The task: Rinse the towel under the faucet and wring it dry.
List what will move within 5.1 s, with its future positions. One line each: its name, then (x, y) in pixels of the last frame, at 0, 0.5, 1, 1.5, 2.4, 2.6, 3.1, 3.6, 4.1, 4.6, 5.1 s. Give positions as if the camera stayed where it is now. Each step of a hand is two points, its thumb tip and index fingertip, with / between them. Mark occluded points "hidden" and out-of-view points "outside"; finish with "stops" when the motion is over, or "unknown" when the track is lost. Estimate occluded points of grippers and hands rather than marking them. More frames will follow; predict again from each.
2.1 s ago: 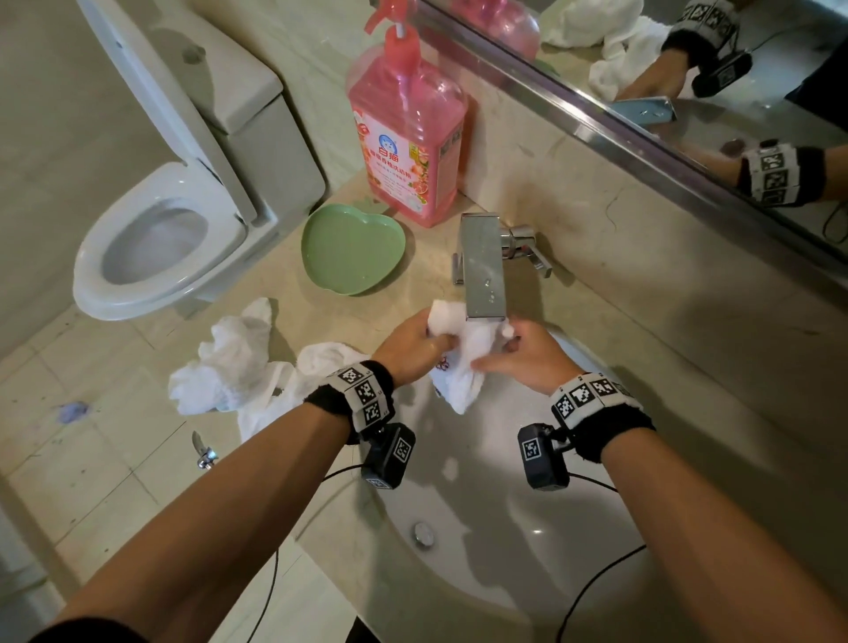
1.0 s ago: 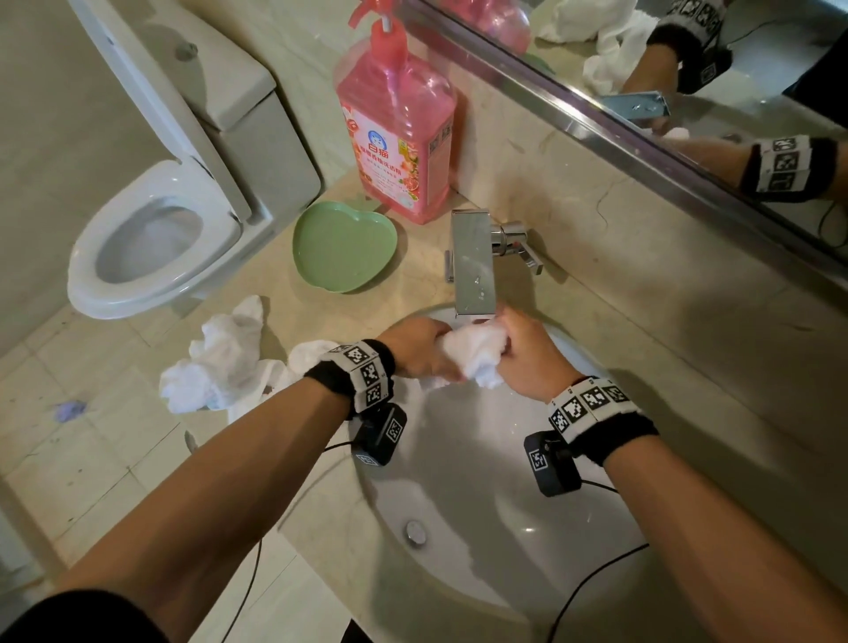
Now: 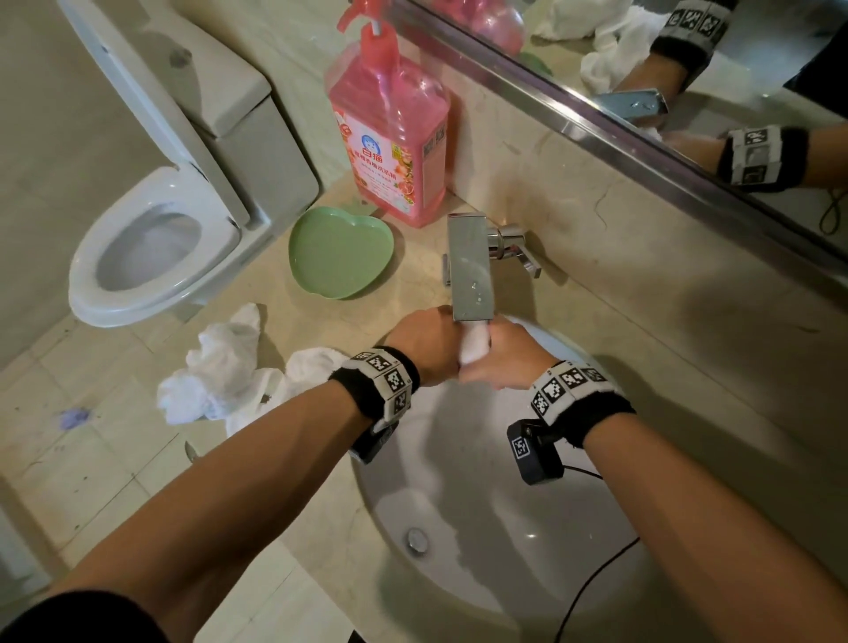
white towel with red flower logo: (473, 342) (477, 347) (464, 351) (462, 337) (457, 348) (462, 359) (474, 345) (467, 348) (467, 349) (464, 348) (461, 353)
left hand: (452, 356)/(452, 349) (463, 344)/(458, 349) (492, 368)/(467, 341) (452, 340)/(440, 334) (445, 376)/(460, 335) (445, 376)/(458, 350) (458, 371)/(457, 337) (448, 345)/(445, 343) (465, 349)/(463, 340) (459, 366)/(458, 337) (456, 320)/(457, 325)
right hand: (454, 378)/(455, 330) (488, 356)/(490, 364) (484, 375)/(469, 333) (454, 362)/(470, 332) (459, 341)/(468, 321) (476, 343)/(475, 314) (489, 367)/(485, 332) (446, 376)/(454, 356) (482, 362)/(475, 345) (452, 370)/(476, 312) (471, 370)/(466, 336)

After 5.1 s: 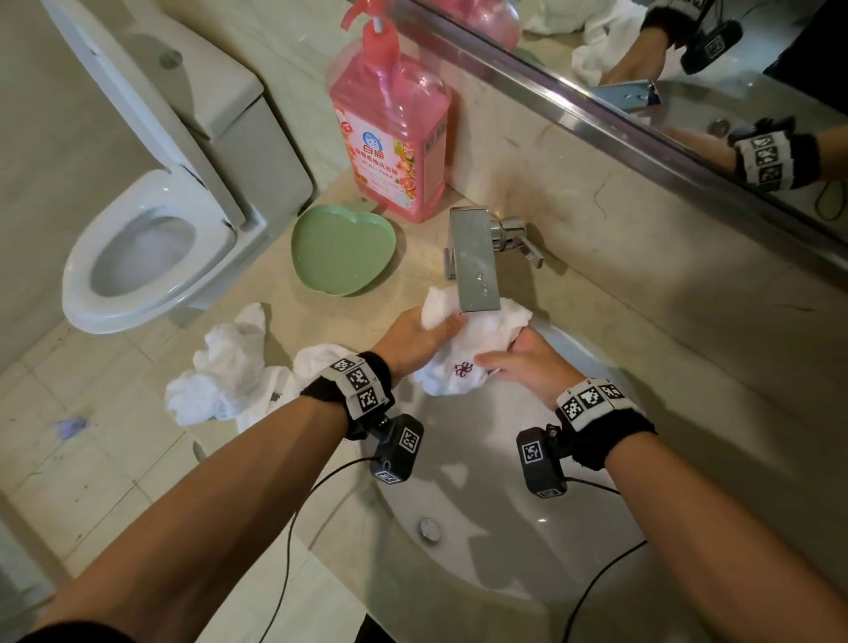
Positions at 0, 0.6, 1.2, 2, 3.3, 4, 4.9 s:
white towel with red flower logo: (466, 345) (470, 351) (477, 340) (486, 337) (460, 352) (475, 342) (487, 335)
left hand: (462, 312)/(462, 317) (431, 345)/(444, 323) (448, 360)/(431, 329) (462, 348)/(474, 326) (448, 357)/(446, 312) (457, 318)/(438, 315) (480, 377)/(476, 344)
right hand: (477, 361)/(471, 328) (521, 343)/(486, 325) (499, 328)/(492, 298) (474, 362)/(481, 306) (464, 340)/(463, 324) (496, 318)/(505, 314) (503, 351)/(498, 320)

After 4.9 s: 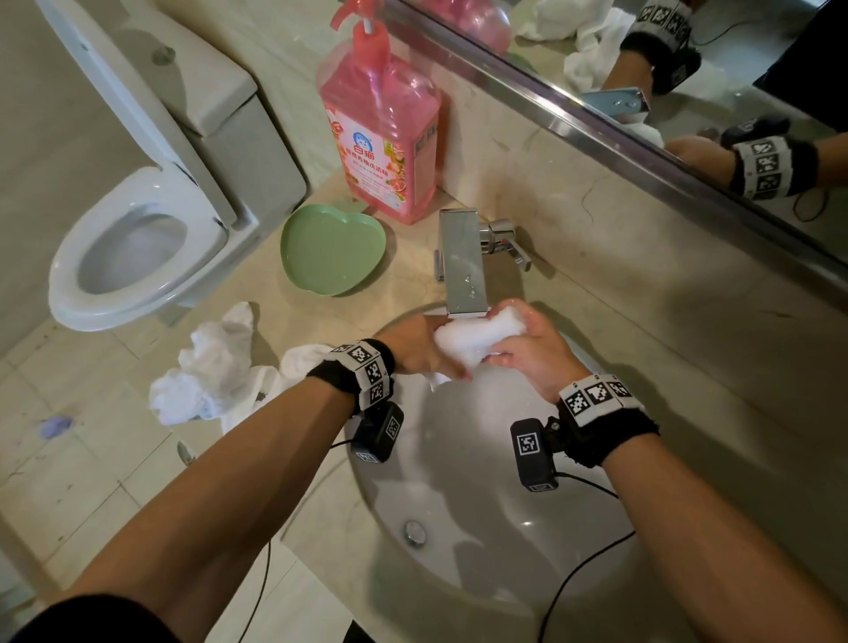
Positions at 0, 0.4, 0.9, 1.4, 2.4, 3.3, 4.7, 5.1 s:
white towel with red flower logo: (474, 337) (476, 343) (469, 340) (460, 340) (459, 348) (471, 349) (444, 331) (488, 326)
left hand: (467, 379)/(464, 346) (447, 337)/(456, 326) (469, 339)/(460, 339) (463, 358)/(445, 327) (440, 315)/(428, 310) (469, 394)/(473, 349) (428, 353)/(426, 303) (480, 357)/(475, 296)
right hand: (490, 353)/(485, 322) (461, 369)/(470, 327) (480, 349)/(478, 345) (465, 360)/(438, 335) (473, 368)/(481, 328) (488, 336)/(475, 318) (439, 353)/(438, 327) (486, 346)/(521, 271)

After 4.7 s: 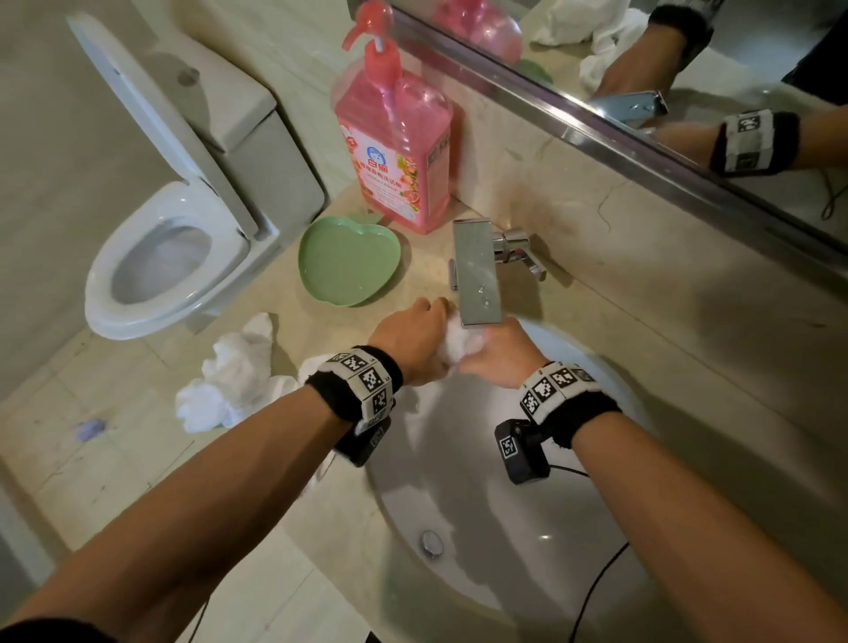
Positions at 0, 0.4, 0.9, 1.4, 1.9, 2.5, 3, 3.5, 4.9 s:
white towel with red flower logo: (460, 341) (505, 336) (484, 365) (490, 445) (540, 530) (524, 464) (503, 450) (529, 458) (539, 473)
left hand: (444, 363)/(441, 313) (497, 367)/(491, 305) (464, 409)/(461, 347) (443, 417)/(468, 392) (508, 455)/(548, 424) (480, 434)/(493, 413) (474, 458)/(472, 452) (471, 445)/(506, 410) (487, 474)/(521, 431)
right hand: (455, 363)/(454, 337) (503, 356)/(537, 280) (477, 393)/(500, 309) (473, 480)/(495, 413) (541, 564)/(547, 506) (484, 495)/(512, 468) (510, 474)/(519, 457) (490, 478)/(496, 452) (496, 497)/(508, 477)

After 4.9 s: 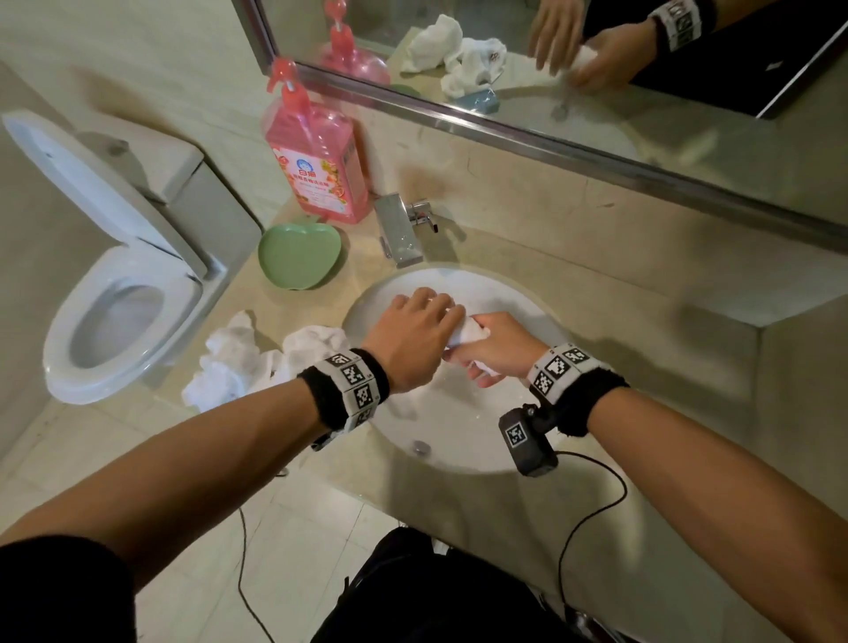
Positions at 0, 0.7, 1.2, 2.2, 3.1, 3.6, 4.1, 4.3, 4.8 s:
white towel with red flower logo: (469, 337) (460, 347) (451, 366) (458, 322) (514, 403) (517, 431) (503, 435) (506, 437) (534, 470)
left hand: (437, 351)/(452, 317) (430, 351)/(437, 349) (430, 380)/(433, 377) (442, 354)/(440, 310) (514, 413)/(499, 386) (524, 455)/(508, 413) (515, 447)/(499, 397) (526, 437)/(509, 423) (514, 411)/(497, 439)
right hand: (444, 356)/(451, 346) (452, 367)/(468, 366) (460, 375)/(464, 361) (450, 336)/(464, 313) (517, 412)/(530, 381) (528, 446)/(548, 416) (524, 442)/(541, 415) (536, 428)/(554, 409) (577, 492)/(591, 465)

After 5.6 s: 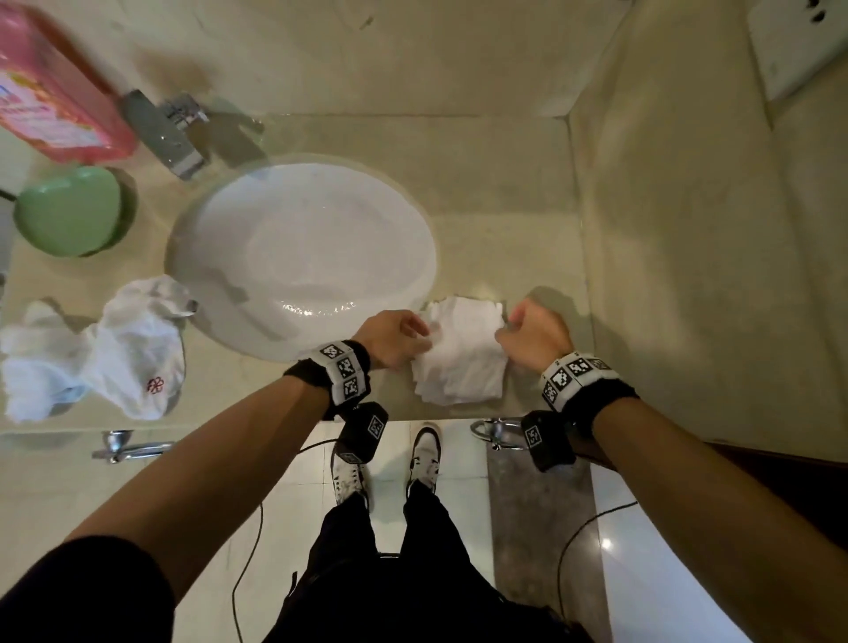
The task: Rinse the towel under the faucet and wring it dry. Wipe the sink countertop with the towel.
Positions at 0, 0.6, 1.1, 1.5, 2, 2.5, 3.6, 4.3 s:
white towel with red flower logo: (461, 349) (444, 315) stops
white towel with red flower logo: (139, 347) (139, 347) (84, 339) outside outside (36, 227) (21, 215) (22, 175)
left hand: (431, 343)/(428, 335) (98, 377)/(59, 346) (108, 339)/(111, 336) outside outside/(5, 225) (66, 238)/(60, 241) (83, 246)/(61, 246) (72, 174)/(68, 137)
right hand: (500, 335)/(508, 327) (147, 359)/(150, 340) (97, 328)/(112, 328) (23, 284)/(62, 266) outside (49, 185)/(41, 155) (31, 173)/(25, 160) outside

